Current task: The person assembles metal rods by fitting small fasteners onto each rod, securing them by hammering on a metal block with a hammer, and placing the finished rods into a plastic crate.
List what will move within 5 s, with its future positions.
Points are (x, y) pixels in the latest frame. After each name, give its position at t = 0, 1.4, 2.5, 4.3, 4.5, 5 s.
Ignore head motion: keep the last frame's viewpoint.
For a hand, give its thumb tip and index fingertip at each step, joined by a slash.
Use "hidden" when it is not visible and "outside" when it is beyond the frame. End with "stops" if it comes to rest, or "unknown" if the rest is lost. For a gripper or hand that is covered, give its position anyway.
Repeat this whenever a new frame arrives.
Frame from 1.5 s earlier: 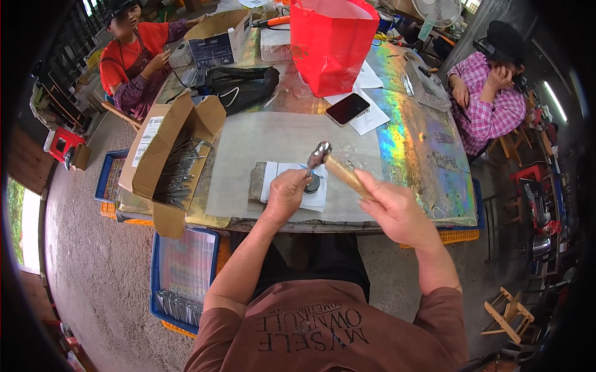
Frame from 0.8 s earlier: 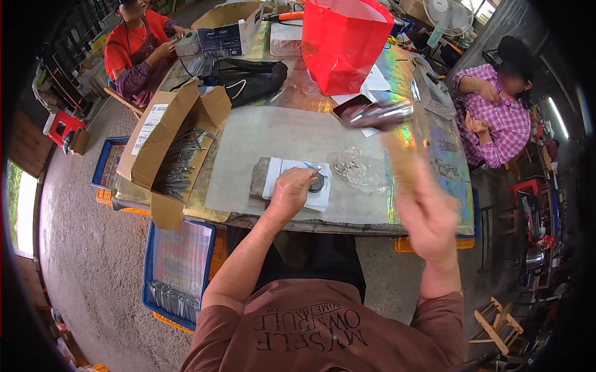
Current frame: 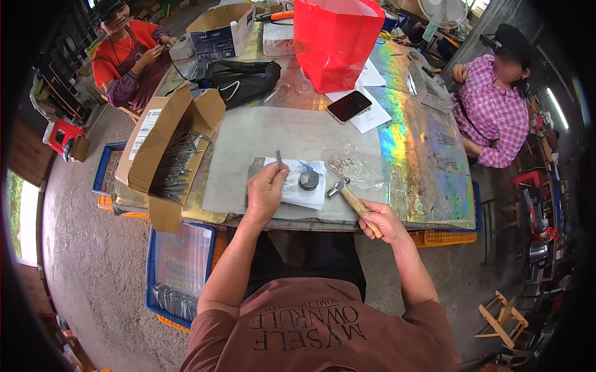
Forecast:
thin metal rod: (278, 161) (232, 179) stops
thin metal rod: hidden hidden (188, 154) (308, 235) (306, 235) (302, 230)
left hand: (286, 172)/(283, 168) (183, 179)/(183, 178) (190, 160)/(188, 157) (311, 247)/(314, 246) (310, 247)/(312, 248) (309, 241)/(311, 241)
right hand: (364, 214)/(357, 200) (371, 211)/(370, 204) (371, 215)/(369, 208) (358, 167)/(355, 163) (354, 164)/(353, 163) (361, 171)/(363, 171)

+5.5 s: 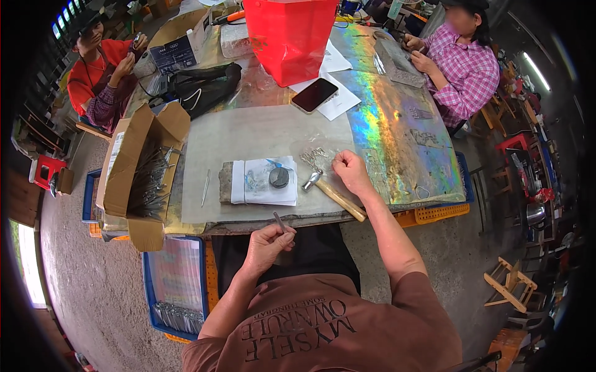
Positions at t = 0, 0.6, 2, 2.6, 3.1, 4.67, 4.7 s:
ball-peen hammer with wooden handle: (335, 196) (335, 196) (335, 196) (335, 196) (335, 196) (310, 162) (312, 155)
thin metal rod: (281, 225) (279, 227) (265, 215) (268, 218) (261, 206) (276, 168) (275, 169)
small metal fastener: (335, 162) (334, 167) (295, 225) (292, 226) hidden hidden hidden
left hand: (291, 234)/(294, 232) (290, 235)/(292, 231) (273, 217)/(277, 213) (277, 221)/(281, 217) (271, 207)/(274, 205) (279, 174)/(277, 171) (278, 174)/(276, 170)
right hand: (335, 162)/(336, 164) (335, 168)/(333, 168) (300, 225)/(300, 231) (296, 225)/(295, 231) (314, 210)/(315, 212) (339, 193)/(330, 156) (343, 191)/(333, 152)

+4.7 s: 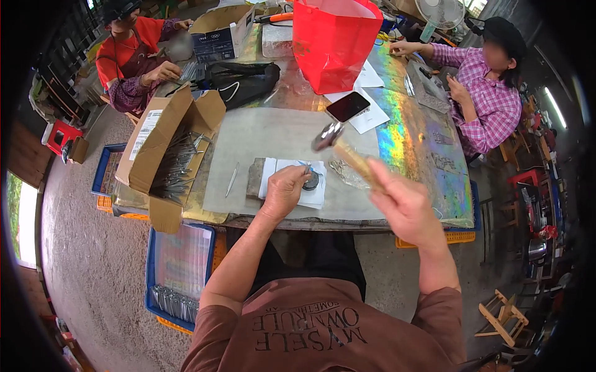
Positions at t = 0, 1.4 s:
ball-peen hammer with wooden handle: (354, 161) (353, 204)
right hand: (375, 199)/(373, 161) (363, 214)/(355, 200)

